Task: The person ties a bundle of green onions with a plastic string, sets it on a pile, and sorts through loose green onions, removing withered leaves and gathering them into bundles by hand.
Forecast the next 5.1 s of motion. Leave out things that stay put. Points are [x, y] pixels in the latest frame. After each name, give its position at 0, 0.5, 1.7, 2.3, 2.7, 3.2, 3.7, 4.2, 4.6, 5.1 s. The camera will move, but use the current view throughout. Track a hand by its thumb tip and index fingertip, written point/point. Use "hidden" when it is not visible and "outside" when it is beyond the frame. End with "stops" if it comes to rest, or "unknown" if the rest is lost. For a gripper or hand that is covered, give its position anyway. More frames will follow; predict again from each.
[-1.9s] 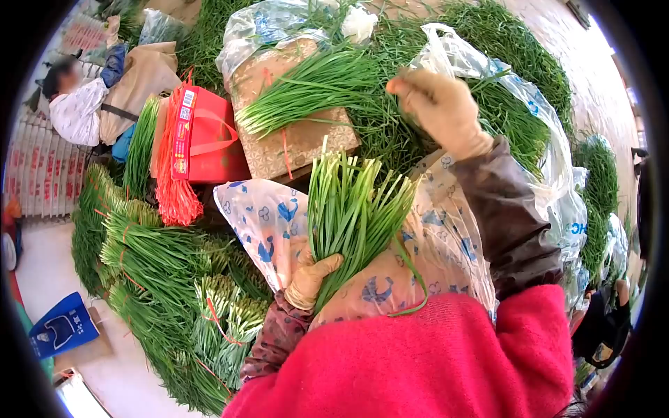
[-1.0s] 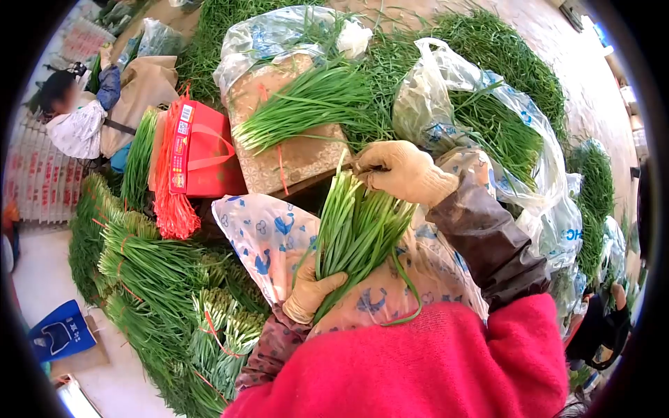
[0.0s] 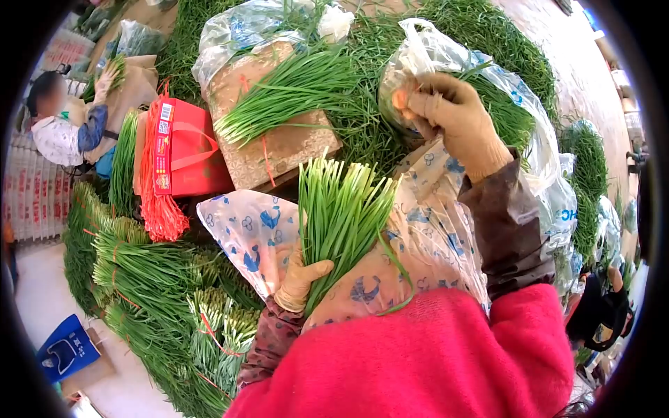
bunch of green onions: [337, 222] [336, 224] [340, 225] [339, 224] [338, 224] [339, 218] [325, 225] [346, 234] [336, 227] [350, 229]
left hand: [332, 265]/[325, 232] [336, 271]/[323, 234] [345, 273]/[332, 239] [334, 268]/[327, 248] [338, 270]/[328, 246] [336, 264]/[329, 239] [315, 258]/[312, 251] [343, 273]/[341, 256] [318, 283]/[307, 212] [357, 264]/[356, 218]
right hand: [402, 107]/[391, 105] [383, 197]/[385, 191] [399, 212]/[396, 198] [422, 181]/[414, 181] [407, 191]/[410, 181] [377, 273]/[379, 269] [417, 181]/[410, 144] [364, 201]/[345, 123] [358, 199]/[338, 132] [359, 155]/[346, 152]

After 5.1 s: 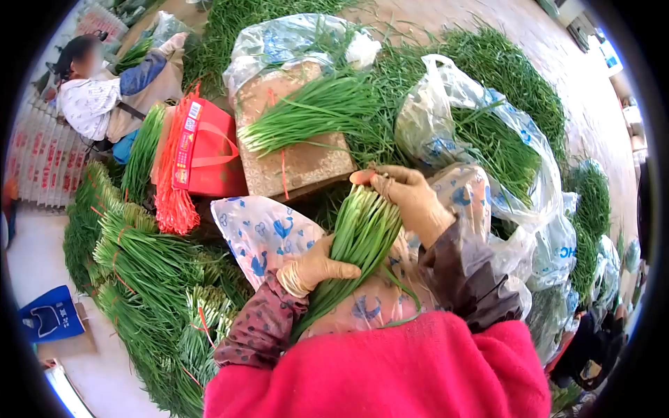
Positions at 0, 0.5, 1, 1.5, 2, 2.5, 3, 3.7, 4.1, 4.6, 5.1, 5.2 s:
bunch of green onions: [358, 242] [370, 243] [369, 246] [370, 234] [438, 112] [345, 156] [329, 160] [320, 189] [322, 192] [314, 188] [244, 151] [232, 151]
left hand: [361, 276]/[364, 235] [359, 254]/[373, 235] [357, 272]/[366, 237] [363, 269]/[359, 233] [336, 248]/[322, 206] [305, 210]/[293, 85] [347, 136]/[344, 113] [315, 145]/[318, 133] [298, 157]/[322, 144] [291, 147]/[313, 144] [189, 122]/[202, 112] [180, 122]/[193, 113]
right hand: [374, 176]/[362, 172] [519, 60]/[495, 46] [383, 214]/[381, 191] [388, 237]/[378, 170] [497, 52]/[498, 27] [320, 89]/[312, 40] [301, 96]/[321, 44] [329, 194]/[320, 185] [338, 128]/[331, 135] [360, 246]/[343, 219] [396, 235]/[395, 227] [385, 229]/[391, 221]

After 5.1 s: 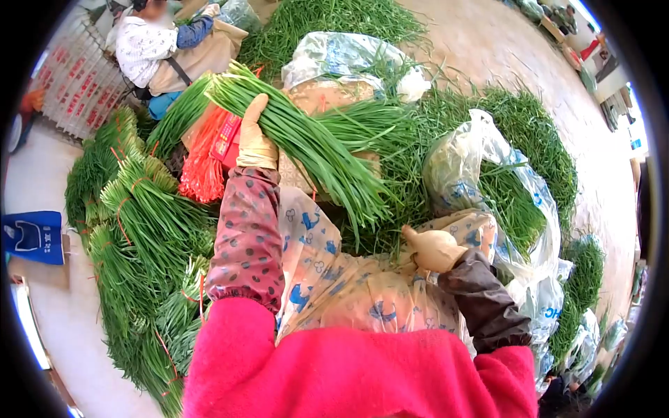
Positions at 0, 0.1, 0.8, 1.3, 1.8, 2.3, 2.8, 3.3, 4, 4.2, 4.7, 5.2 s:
bunch of green onions: [303, 141] [294, 137] [377, 171] [361, 195] [371, 200] [377, 205] [364, 200] [309, 190] [436, 173] [366, 104] [335, 140] [368, 126]
left hand: [263, 96]/[276, 92] [256, 93]/[268, 90] [358, 163]/[351, 134] [360, 185]/[372, 154] [372, 196]/[387, 182] [387, 209]/[401, 182] [374, 194]/[382, 168] [317, 176]/[314, 167] [355, 169]/[346, 160] [368, 180]/[360, 171] [350, 166]/[340, 135] [319, 156]/[322, 113]
right hand: [411, 255]/[411, 249] [407, 245]/[412, 240] [366, 201]/[369, 170] [364, 230]/[356, 225] [384, 169]/[381, 151] [425, 130]/[423, 110] [522, 68]/[531, 68] [339, 211]/[334, 173] [417, 150]/[424, 143] [380, 124]/[381, 96] [343, 124]/[330, 110] [386, 148]/[381, 124]

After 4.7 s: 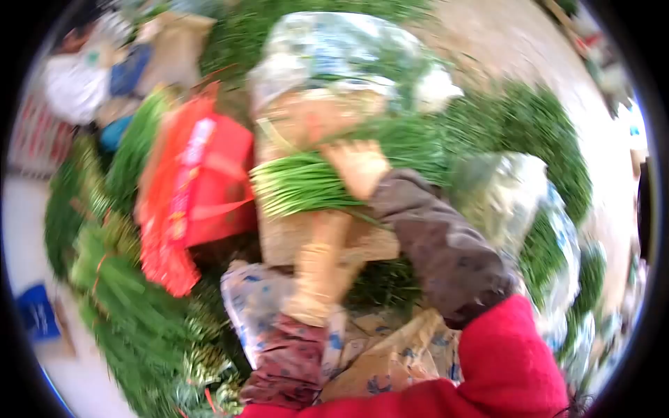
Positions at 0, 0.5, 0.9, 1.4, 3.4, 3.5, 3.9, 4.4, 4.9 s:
bunch of green onions: [334, 178] [354, 157] [337, 149] stops
bunch of green onions: hidden hidden hidden hidden [556, 279] [558, 278] [587, 290] [610, 314] [458, 326]
left hand: [365, 256]/[348, 211] [315, 206]/[315, 147] [330, 216]/[342, 141] [520, 271]/[532, 262] [565, 252]/[556, 266] [531, 284]/[559, 255] [485, 265]/[501, 239] [529, 338]/[524, 312] [447, 368]/[472, 316]
right hand: [348, 167]/[326, 145] [417, 231]/[415, 197] [547, 305]/[550, 294] [516, 330]/[514, 320] [552, 279]/[564, 260] [562, 270]/[566, 258] [598, 278]/[600, 269] [606, 322]/[611, 313] [393, 415]/[382, 417]

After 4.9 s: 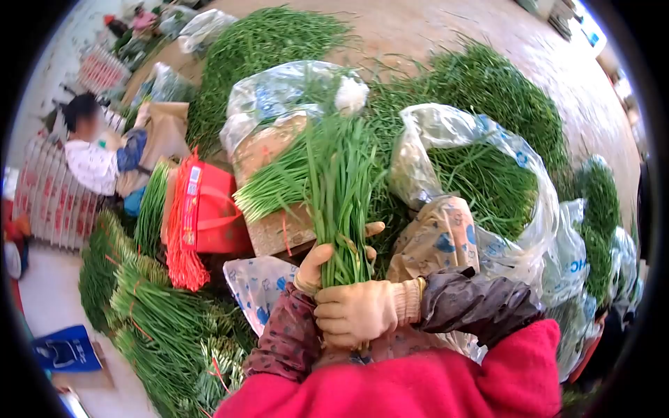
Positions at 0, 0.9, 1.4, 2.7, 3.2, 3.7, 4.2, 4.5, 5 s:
bunch of green onions: [342, 219] [278, 158] [260, 165] [327, 261] [322, 248] [321, 275] [310, 314] [288, 314] [296, 298]
handful of withered leaves: hidden hidden hidden hidden hidden [385, 203] [367, 190] [349, 155] [378, 166]
left hand: [329, 244]/[364, 216] [277, 187]/[292, 174] [256, 165]/[282, 155] [322, 268]/[348, 261] [334, 304]/[339, 285] [318, 345]/[320, 333] [304, 374]/[311, 357] [291, 370]/[295, 354] [292, 364]/[289, 337]
right hand: [341, 333]/[328, 333] [284, 205]/[294, 168] [261, 192]/[256, 158] [320, 330]/[316, 323] [341, 302]/[323, 297] [376, 206]/[336, 200] [385, 169]/[378, 168] [340, 192]/[340, 178] [359, 193]/[353, 192]

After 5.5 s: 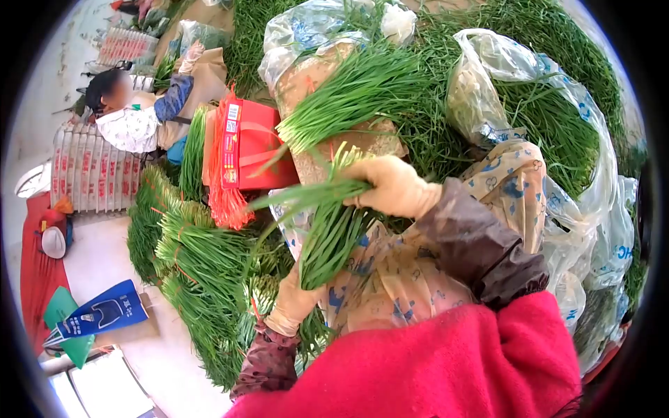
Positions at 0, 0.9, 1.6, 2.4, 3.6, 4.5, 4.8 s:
bunch of green onions: [332, 235] [329, 218] [337, 234] [341, 229] [344, 221] [352, 238] [351, 231]
handful of withered leaves: [319, 194] [360, 186] [433, 115] hidden hidden hidden hidden
left hand: [327, 282]/[314, 248] [322, 270]/[304, 243] [309, 274]/[299, 238] [310, 275]/[297, 239] [311, 272]/[300, 236] [304, 271]/[309, 241] [306, 268]/[306, 238]
right hand: [350, 203]/[341, 186] [344, 211]/[353, 213] [417, 121]/[423, 129] [404, 85]/[392, 90] [329, 252]/[317, 249] [345, 195]/[348, 189] [420, 166]/[423, 159]

